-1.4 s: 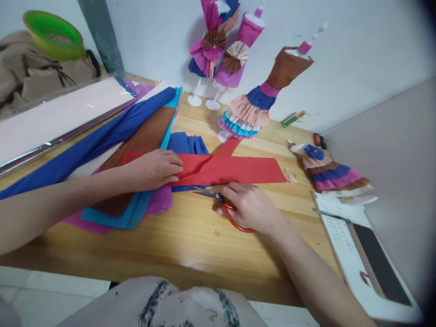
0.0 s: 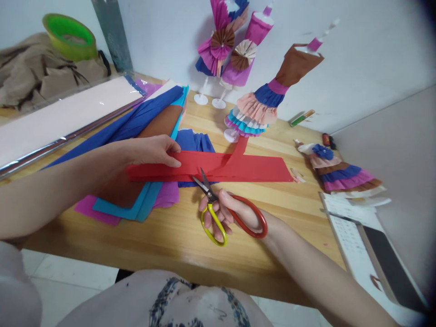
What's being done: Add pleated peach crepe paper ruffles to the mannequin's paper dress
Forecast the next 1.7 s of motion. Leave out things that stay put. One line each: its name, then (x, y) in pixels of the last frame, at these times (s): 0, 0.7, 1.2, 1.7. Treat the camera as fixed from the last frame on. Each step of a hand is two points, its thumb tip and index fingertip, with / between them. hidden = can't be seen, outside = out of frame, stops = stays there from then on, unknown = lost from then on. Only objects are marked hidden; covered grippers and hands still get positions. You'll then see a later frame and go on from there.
scissors with red and yellow handles: (217, 203) (205, 187) (204, 185) (203, 181)
right hand: (219, 188)/(202, 211) (205, 167)/(192, 192) (202, 168)/(195, 191) (203, 157)/(193, 186)

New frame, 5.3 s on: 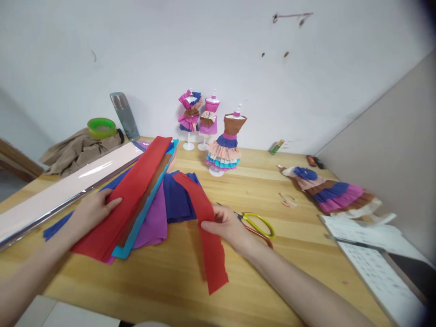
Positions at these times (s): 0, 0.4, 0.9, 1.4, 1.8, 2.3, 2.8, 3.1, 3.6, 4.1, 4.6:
large folded red crepe paper: (129, 195) (138, 186) (119, 186) stops
narrow red crepe paper strip: (208, 227) (195, 260) (191, 259) (210, 224) (221, 207) (255, 194) (243, 218) (236, 233) (216, 232) stops
pleated blue crepe paper piece: (178, 198) (178, 198) (178, 198) (187, 198) (189, 199) (195, 189) (198, 197) (195, 200) (195, 206) (181, 217) (187, 215)
thin white tape roll: hidden hidden hidden hidden (175, 183) (175, 183) (175, 183) (171, 185) (162, 184) (162, 182) (161, 178)
stack of multicolored crepe paper sheets: (144, 209) (148, 201) (136, 197) stops
left hand: (124, 195)/(117, 198) (155, 213)/(159, 195) (172, 200)/(158, 203) (175, 193)/(173, 198) (169, 183)/(158, 186) (202, 215)/(201, 219) (204, 209)/(197, 213) (169, 190)/(172, 191) (173, 192)/(174, 192) (175, 190)/(174, 189) (170, 186)/(172, 185)
right hand: (198, 227)/(198, 222) (189, 259)/(201, 261) (186, 258)/(191, 265) (207, 221)/(202, 215) (223, 206)/(223, 204) (257, 181)/(260, 182) unknown

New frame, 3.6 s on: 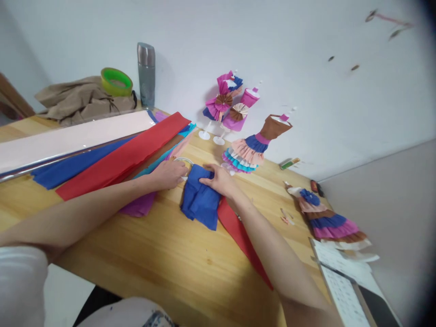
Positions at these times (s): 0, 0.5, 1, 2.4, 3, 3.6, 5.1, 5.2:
pleated blue crepe paper piece: (201, 197) (188, 206) (195, 205) (192, 205) (193, 200) (191, 202) (192, 219) (198, 215)
thin white tape roll: (183, 168) (182, 165) (181, 160) (202, 154) (184, 139) (174, 125) (193, 161) (193, 161)
left hand: (182, 177)/(181, 177) (183, 175)/(182, 173) (180, 169)/(181, 169) (196, 166)/(191, 172) (184, 151)/(183, 149) (181, 138)/(172, 140) (206, 220)/(208, 210) (201, 228)/(204, 219)
right hand: (200, 180)/(202, 169) (201, 189)/(207, 198) (206, 188)/(214, 195) (199, 183)/(196, 180) (212, 187)/(205, 186) (211, 195)/(203, 195) (216, 205)/(204, 204) (218, 204)/(208, 202)

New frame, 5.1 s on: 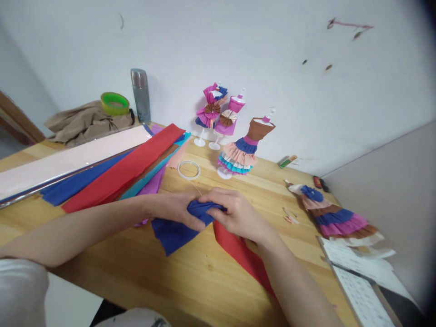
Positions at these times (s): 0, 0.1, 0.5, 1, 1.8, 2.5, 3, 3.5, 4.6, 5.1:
large folded red crepe paper: (127, 167) (127, 167) (127, 167) (127, 167) (135, 168) (120, 158) (135, 164) (137, 172) stops
narrow red crepe paper strip: (238, 251) (238, 251) (238, 251) (238, 251) (238, 251) (238, 251) (238, 251) (238, 251) (239, 205) (246, 192)
pleated blue crepe paper piece: (185, 223) (191, 219) (191, 202) (198, 198) (185, 180) (147, 156) hidden hidden hidden hidden
stack of multicolored crepe paper sheets: (140, 183) (140, 183) (140, 183) (140, 183) (140, 183) (124, 184) (131, 188) (162, 214) stops
left hand: (201, 224)/(203, 214) (196, 232)/(200, 224) (200, 215)/(189, 215) unknown
right hand: (209, 208)/(197, 208) (211, 207)/(200, 206) (221, 197)/(211, 172) (211, 194)/(206, 184) (198, 173)/(200, 170) (131, 180)/(130, 172) (136, 225)/(132, 223) (257, 214)/(255, 217) (240, 203)/(229, 191) (253, 193)/(249, 185)

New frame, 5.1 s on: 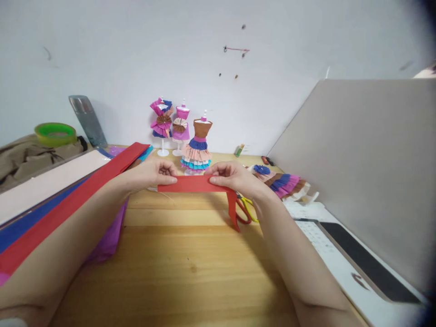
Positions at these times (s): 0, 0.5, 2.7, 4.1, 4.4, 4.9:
narrow red crepe paper strip: (201, 183) (202, 186) (191, 213) (215, 222) (217, 220) (195, 213)
thin white tape roll: (153, 188) (153, 188) (153, 188) (153, 188) (158, 182) (173, 164)
left hand: (178, 182)/(172, 181) (165, 161)/(154, 166) (163, 154)/(146, 171) (149, 187)/(154, 185) (154, 190)/(152, 187) (178, 172)/(179, 165)
right hand: (206, 183)/(204, 178) (211, 179)/(209, 176) (203, 188)/(197, 164) (194, 176)/(202, 179) (190, 183)/(200, 184) (187, 185)/(194, 190)

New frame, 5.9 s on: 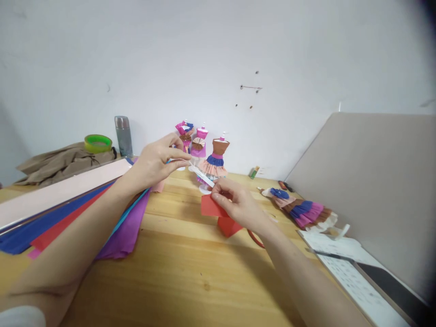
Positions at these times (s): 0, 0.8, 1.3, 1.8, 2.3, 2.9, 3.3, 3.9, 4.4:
narrow red crepe paper strip: (219, 213) (221, 216) (222, 216) (224, 218) (233, 220) (229, 224) (235, 210) (224, 210) (221, 211)
thin white tape roll: (202, 176) (196, 180) (196, 179) (200, 175) (209, 174) (198, 176) (204, 179) (212, 183) (208, 184)
left hand: (187, 160)/(192, 161) (184, 164)/(189, 161) (183, 163)/(185, 159) (186, 156)/(186, 153) (190, 152)/(195, 163) (193, 170)/(187, 178) (204, 183)/(198, 185) (214, 195)/(207, 198) (214, 201)/(206, 201)
right hand: (214, 194)/(218, 201) (215, 199)/(216, 205) (217, 197)/(217, 205) (222, 200)/(219, 206) (232, 203)/(229, 208) (227, 204)/(227, 207) (226, 189)/(232, 196) (221, 192)/(232, 206) (218, 191)/(230, 206)

